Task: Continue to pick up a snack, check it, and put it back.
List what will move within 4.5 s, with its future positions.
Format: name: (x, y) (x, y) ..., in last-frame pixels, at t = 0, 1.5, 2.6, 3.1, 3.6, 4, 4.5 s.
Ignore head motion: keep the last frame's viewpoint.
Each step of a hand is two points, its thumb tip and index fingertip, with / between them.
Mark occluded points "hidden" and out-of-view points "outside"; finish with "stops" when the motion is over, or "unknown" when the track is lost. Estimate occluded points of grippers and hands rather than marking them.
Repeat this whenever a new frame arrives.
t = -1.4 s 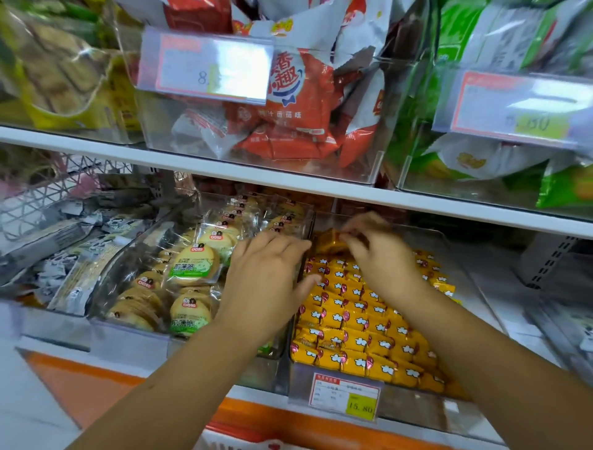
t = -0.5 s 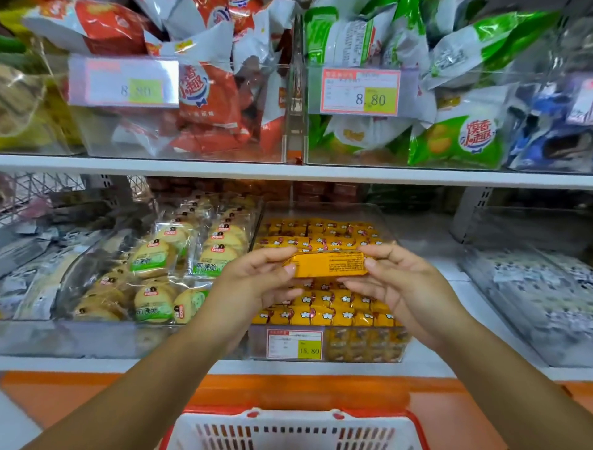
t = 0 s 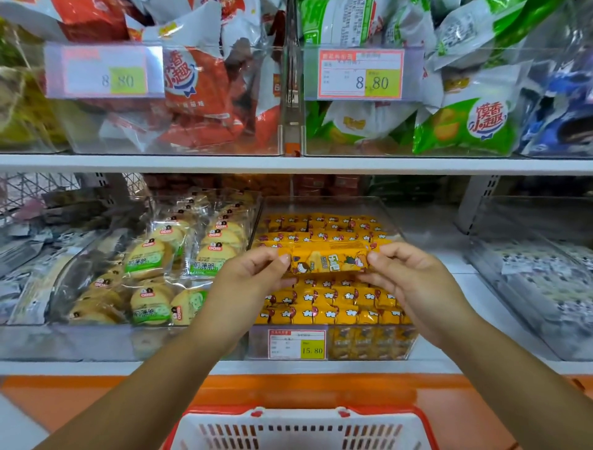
orange wrapped snack bar: (327, 259) (326, 259) (328, 257) (333, 235) (286, 206) (281, 222) hidden
left hand: (285, 257)/(294, 266) (286, 259)/(277, 268) (292, 266)/(293, 245) (282, 247)/(282, 231) (256, 251)/(259, 239) (255, 251)/(257, 241) (258, 252)/(255, 232)
right hand: (367, 255)/(363, 258) (367, 262)/(365, 263) (367, 258)/(362, 242) (346, 227)/(351, 215) (294, 189)/(299, 184) (291, 229)/(286, 222) (275, 212)/(278, 211)

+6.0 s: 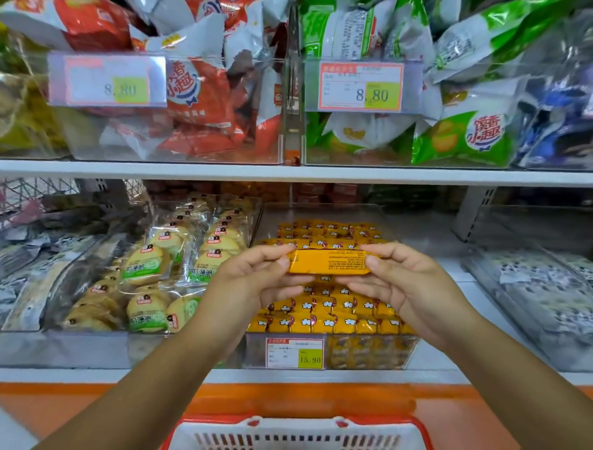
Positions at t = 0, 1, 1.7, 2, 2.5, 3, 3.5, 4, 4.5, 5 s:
orange wrapped snack bar: (329, 262) (325, 257) (322, 260) (327, 261) (324, 258) (328, 264) (311, 222) (280, 215) (278, 218) hidden
left hand: (284, 265)/(294, 248) (290, 267)/(288, 253) (281, 258)/(280, 263) (282, 256)/(272, 252) (284, 263)/(289, 249) (288, 262)/(296, 260) (258, 262)/(248, 241) (252, 258)/(245, 249) stops
right hand: (366, 259)/(352, 249) (363, 267)/(358, 249) (364, 262)/(354, 260) (367, 259)/(369, 251) (363, 262)/(354, 248) (363, 257)/(363, 262) (325, 219)/(328, 208) (280, 205)/(286, 193) (278, 211)/(282, 196) (277, 234)/(271, 233)

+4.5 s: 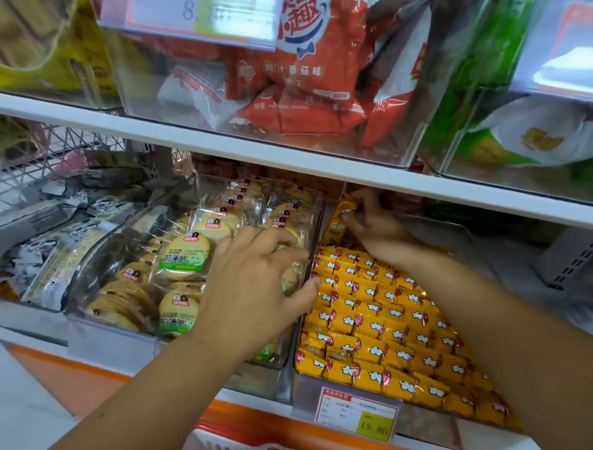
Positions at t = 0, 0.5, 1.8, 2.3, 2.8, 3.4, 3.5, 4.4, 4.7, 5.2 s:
orange wrapped snack bar: hidden hidden (413, 316) (427, 327) (437, 326) (437, 317) (433, 317) (431, 321) (426, 323) (425, 318)
left hand: (318, 277)/(306, 258) (317, 277)/(305, 258) (382, 327)/(396, 286) (373, 314)/(388, 295) (372, 305)/(373, 331) (386, 314)/(380, 283) (383, 316)/(377, 287) (366, 296)/(371, 322) (368, 296)/(384, 287) (369, 300)/(378, 295)
right hand: (342, 213)/(348, 194) (333, 238)/(325, 235) (474, 322)/(472, 314) (490, 342)/(468, 317) (501, 341)/(497, 344) (495, 353)/(472, 314) (492, 350)/(473, 313) (496, 341)/(485, 342) (494, 341)/(471, 320) (492, 355)/(469, 303)

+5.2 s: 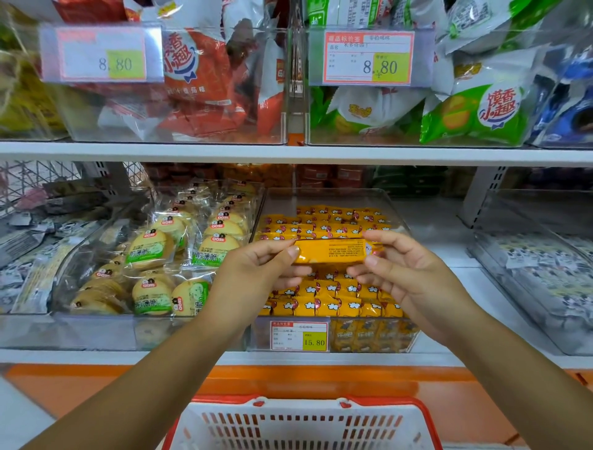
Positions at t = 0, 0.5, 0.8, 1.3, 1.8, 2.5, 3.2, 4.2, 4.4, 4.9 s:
orange wrapped snack bar: (331, 251) (355, 233) (325, 194) (287, 206) hidden hidden hidden hidden hidden hidden
orange wrapped snack bar: hidden hidden hidden hidden hidden (329, 238) (332, 258) (334, 251) (334, 251) (333, 257)
left hand: (292, 248)/(299, 244) (314, 247)/(311, 226) (323, 233)/(296, 212) (317, 230)/(291, 209) (317, 231)/(293, 213) (319, 251)/(320, 227) (292, 264)/(300, 240) (294, 260)/(294, 238) (289, 255)/(293, 240) (291, 258)/(281, 270)
right hand: (370, 261)/(360, 234) (371, 231)/(377, 221) (330, 193)/(333, 185) (286, 210)/(282, 204) (305, 210)/(300, 209) (367, 234)/(366, 231) (371, 256)/(360, 245) (375, 256)/(365, 242) (375, 253)/(359, 247) (374, 254)/(373, 260)

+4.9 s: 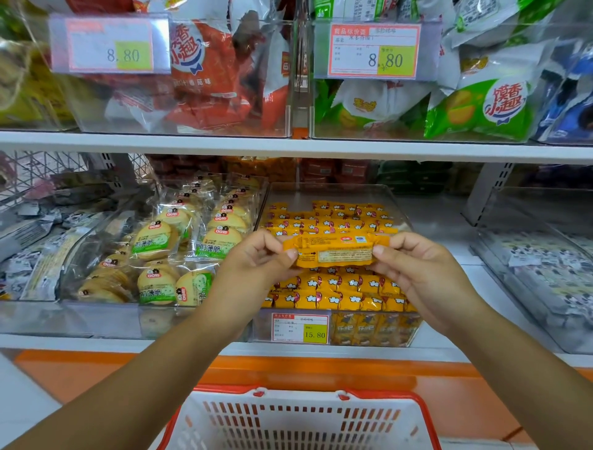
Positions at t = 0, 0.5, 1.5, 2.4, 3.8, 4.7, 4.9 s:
orange wrapped snack bar: (335, 251) (334, 248) (346, 219) (305, 191) hidden hidden hidden
orange wrapped snack bar: hidden hidden hidden hidden (324, 197) (343, 238) (342, 234)
left hand: (294, 251)/(284, 263) (294, 245)/(300, 233) (280, 242)/(281, 226) (260, 243)/(260, 233) (316, 213)/(307, 203) (306, 238)/(313, 221) (304, 244)/(310, 218)
right hand: (376, 249)/(375, 254) (377, 246)/(367, 235) (362, 216)/(365, 206) (308, 186)/(307, 172) (335, 188)/(329, 191) (384, 238)/(373, 226) (383, 241)/(368, 222)

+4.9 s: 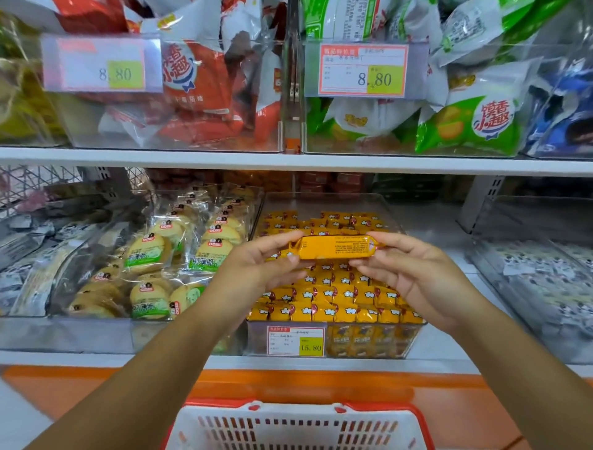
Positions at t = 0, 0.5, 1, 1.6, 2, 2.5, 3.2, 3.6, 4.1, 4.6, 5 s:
orange wrapped snack bar: (336, 247) (336, 246) (333, 245) (334, 247) (331, 247) (337, 246) (349, 244) (330, 197) hidden hidden hidden
left hand: (298, 258)/(304, 231) (293, 243)/(287, 233) (294, 251)/(296, 233) (291, 244)/(296, 251) (290, 240)/(294, 238) (296, 248)/(302, 238) (313, 249)/(311, 228) (319, 232)/(304, 217) (315, 234)/(303, 215) (325, 231)/(317, 214) (309, 226)/(307, 207)
right hand: (376, 253)/(362, 234) (373, 244)/(383, 240) (372, 252)/(364, 236) (376, 248)/(365, 247) (377, 247)/(370, 239) (374, 250)/(366, 233) (366, 242)/(367, 230) (331, 195)/(338, 195) (313, 205)/(304, 202) (327, 206)/(325, 208) (362, 223)/(359, 221)

